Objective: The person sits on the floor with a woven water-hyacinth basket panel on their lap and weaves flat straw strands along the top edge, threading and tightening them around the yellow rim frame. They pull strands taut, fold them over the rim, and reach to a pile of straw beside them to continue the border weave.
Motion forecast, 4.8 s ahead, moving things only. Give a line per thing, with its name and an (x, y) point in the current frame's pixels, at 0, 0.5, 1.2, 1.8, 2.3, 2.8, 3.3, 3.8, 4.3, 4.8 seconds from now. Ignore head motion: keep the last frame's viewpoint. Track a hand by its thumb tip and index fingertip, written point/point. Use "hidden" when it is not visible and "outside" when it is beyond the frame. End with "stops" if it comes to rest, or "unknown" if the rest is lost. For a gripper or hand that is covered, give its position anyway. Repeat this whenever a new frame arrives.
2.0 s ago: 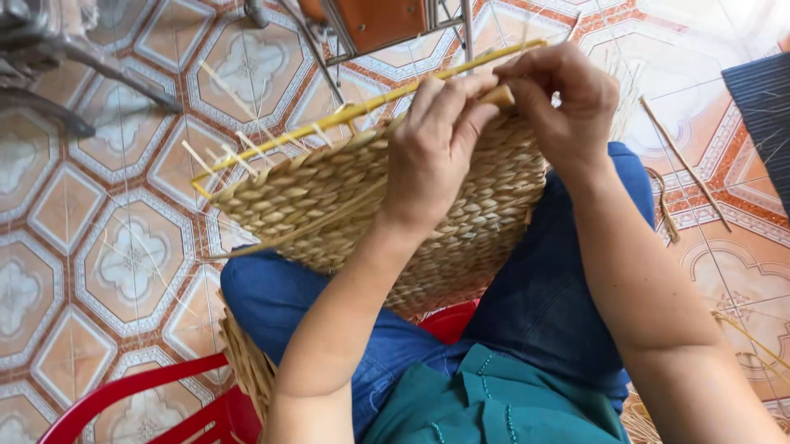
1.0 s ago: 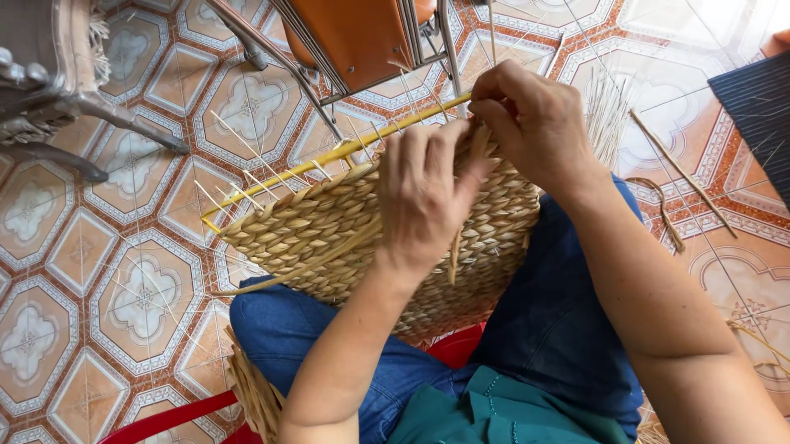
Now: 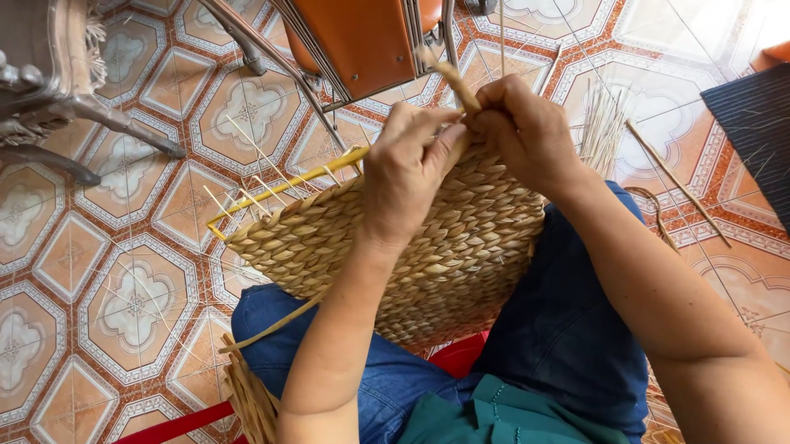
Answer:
long flat straw strand: (315, 300) (425, 230) (443, 190) (263, 261) (217, 138) (372, 159) (247, 226) (274, 217) (252, 230) (278, 274)
short flat straw strand: (452, 80) (369, 157) (413, 158) (461, 149) (420, 160) (418, 179) (416, 199) (434, 164) (411, 136) (391, 180)
left hand: (462, 134)/(460, 121) (417, 157)/(410, 154) (447, 178)/(428, 168) (439, 165)/(442, 144) (442, 187)/(419, 175) (469, 172)/(469, 159) (370, 181)/(370, 186) (430, 177)/(416, 170) (411, 153)/(417, 135) (423, 181)/(417, 163)
right hand: (477, 112)/(484, 106) (466, 138)/(457, 132) (462, 119)/(467, 119) (493, 127)/(490, 118) (449, 137)/(451, 128) (456, 130)/(457, 123) (448, 146)/(455, 138) (475, 131)/(479, 125) (437, 142)/(436, 131) (430, 154)/(420, 142)

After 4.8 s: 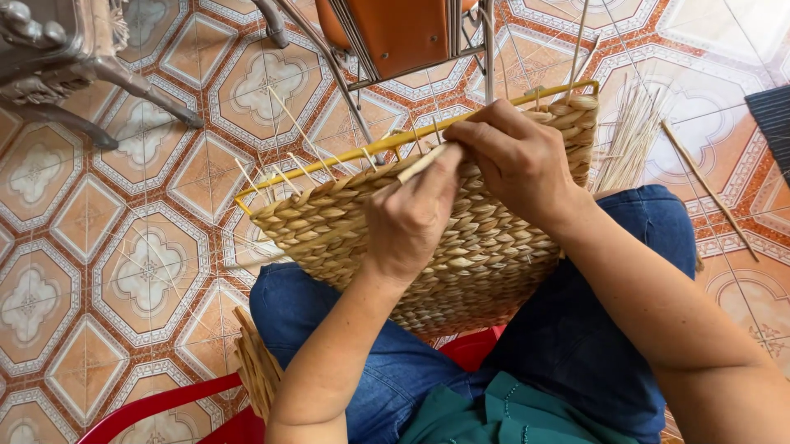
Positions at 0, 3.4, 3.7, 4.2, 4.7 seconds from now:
woven water-hyacinth panel with yellow frame: (434, 222) (464, 188) (443, 213) (456, 221) (468, 208)
long flat straw strand: (302, 249) (431, 170) (418, 195) (302, 263) (335, 243)
short flat straw strand: (423, 163) (490, 112) (458, 146) hidden hidden
long flat straw strand: hidden (252, 300) (149, 301) (331, 257) (330, 244)
left hand: (456, 166)/(452, 147) (258, 301)/(252, 309) (154, 304)/(142, 298) (479, 164)/(476, 151) (491, 147)/(490, 116)
right hand: (465, 139)/(457, 126) (564, 135)/(560, 136) (558, 124)/(550, 127) (492, 137)/(507, 134) (504, 154)/(520, 147)

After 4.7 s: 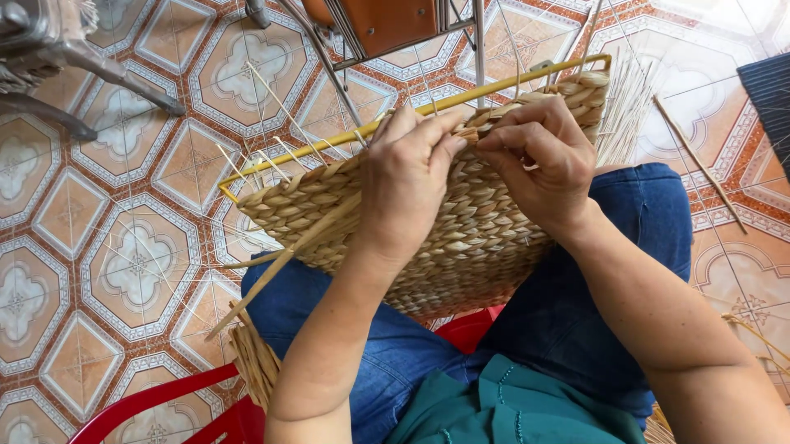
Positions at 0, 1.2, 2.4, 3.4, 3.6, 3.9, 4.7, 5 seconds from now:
woven water-hyacinth panel with yellow frame: (442, 203) (432, 215) (435, 215) (433, 218) (434, 217) (434, 220) (434, 214) (429, 216)
long flat straw strand: (309, 242) (372, 166) (277, 189) (277, 224) (301, 234) (302, 240) (387, 179) (305, 231)
long flat straw strand: (302, 243) (203, 238) (385, 243) (313, 179) (316, 169) (191, 134) (273, 206) (270, 198)
left hand: (463, 141)/(460, 110) (356, 153)/(330, 132) (388, 153)/(381, 148) (400, 171)/(388, 139) (404, 167)/(398, 158) (410, 123)/(408, 114) (362, 170)/(358, 166) (395, 168)/(388, 160)
right hand: (477, 148)/(492, 140) (436, 127)/(441, 115) (437, 140)/(439, 134) (423, 129)/(422, 116) (423, 125)/(423, 109) (434, 119)/(431, 104) (422, 132)/(427, 125) (438, 125)/(439, 106)

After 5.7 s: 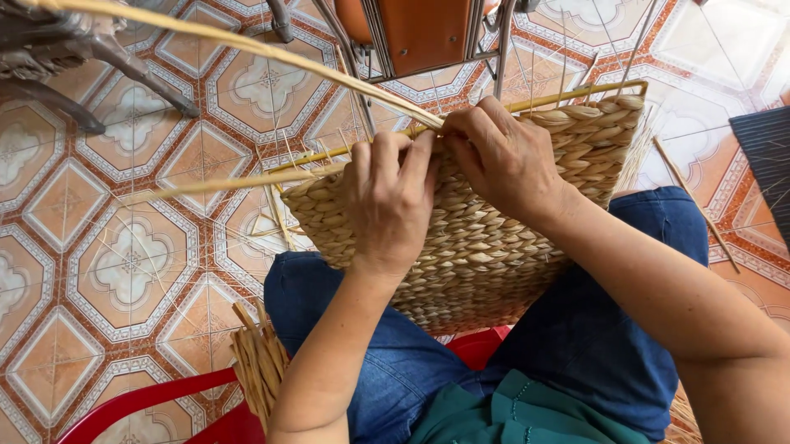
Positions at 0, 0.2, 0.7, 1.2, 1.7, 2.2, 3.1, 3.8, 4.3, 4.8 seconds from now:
woven water-hyacinth panel with yellow frame: (463, 220) (461, 220) (465, 217) (476, 211) (474, 213) (473, 213) (469, 210) (474, 214) (472, 201) (480, 213)
long flat straw strand: (247, 46) (238, 47) (225, 185) (428, 276) (404, 265) (424, 227) (467, 108) (368, 239) (353, 254) (305, 225)
long flat straw strand: (272, 179) (293, 210) (424, 214) hidden hidden hidden (426, 214) (426, 214) (426, 214) (433, 231)
left hand: (426, 155)/(428, 133) (439, 159)/(425, 146) (439, 144)/(424, 121) (473, 152)/(469, 140) (473, 159)/(463, 139) (464, 157)/(461, 137) (437, 152)/(433, 133) (253, 273)/(253, 264) (432, 193)/(428, 161) (386, 184)/(402, 198)
right hand: (451, 138)/(454, 125) (450, 140)/(456, 127) (487, 157)/(452, 135) (465, 70)/(452, 71) (479, 138)/(480, 139) (470, 135)/(445, 135) (481, 101)/(465, 105) (477, 122)/(464, 126) unknown

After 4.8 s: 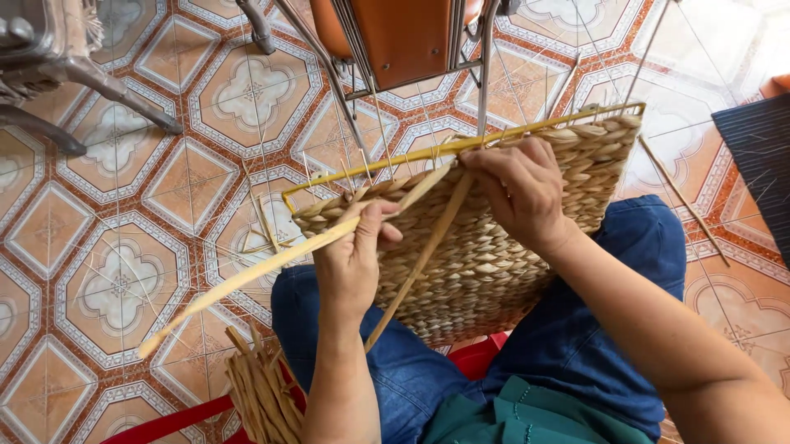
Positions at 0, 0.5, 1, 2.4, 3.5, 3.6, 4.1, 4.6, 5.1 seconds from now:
long flat straw strand: (296, 252) (337, 214) (296, 246) (267, 202) (287, 236) (279, 240) (255, 270) (362, 76) (284, 194)
long flat straw strand: (426, 253) (455, 190) (236, 72) (262, 252) (375, 217) (386, 208) (250, 238) (387, 170) (363, 252)
left hand: (375, 206)/(393, 217) (424, 216)/(434, 170) (435, 173)/(423, 153) (396, 195)/(393, 178) (367, 188)/(353, 185) (382, 192)/(363, 178) (376, 189)/(373, 171) (403, 162)/(399, 143) (364, 187)/(352, 172)
right hand: (475, 163)/(472, 155) (496, 158)/(489, 140) (457, 145)/(458, 134) (423, 172)/(420, 159) (422, 160)/(425, 153) (420, 153)/(425, 148) (401, 186)/(399, 162) (422, 151)/(425, 141) (403, 169)/(401, 162)

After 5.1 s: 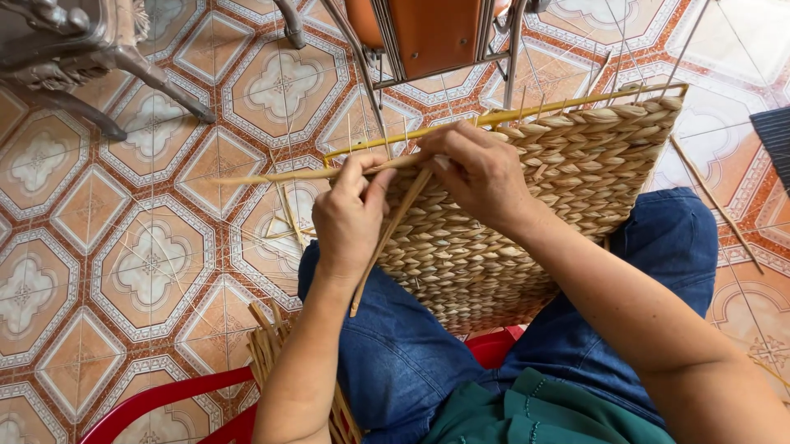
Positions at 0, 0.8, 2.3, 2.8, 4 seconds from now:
long flat straw strand: (315, 174) (248, 199) (283, 223) (361, 168) (290, 202)
long flat straw strand: (389, 232) (364, 166) (289, 211) (284, 155) (382, 181)
left hand: (391, 173)/(381, 157) (388, 190)/(379, 169) (381, 186)/(372, 159) (372, 186)/(355, 179) (377, 212)/(367, 161)
right hand: (432, 156)/(430, 148) (417, 161)/(415, 147) (410, 146)/(411, 138) (393, 156)/(395, 147) (395, 147)/(398, 137)

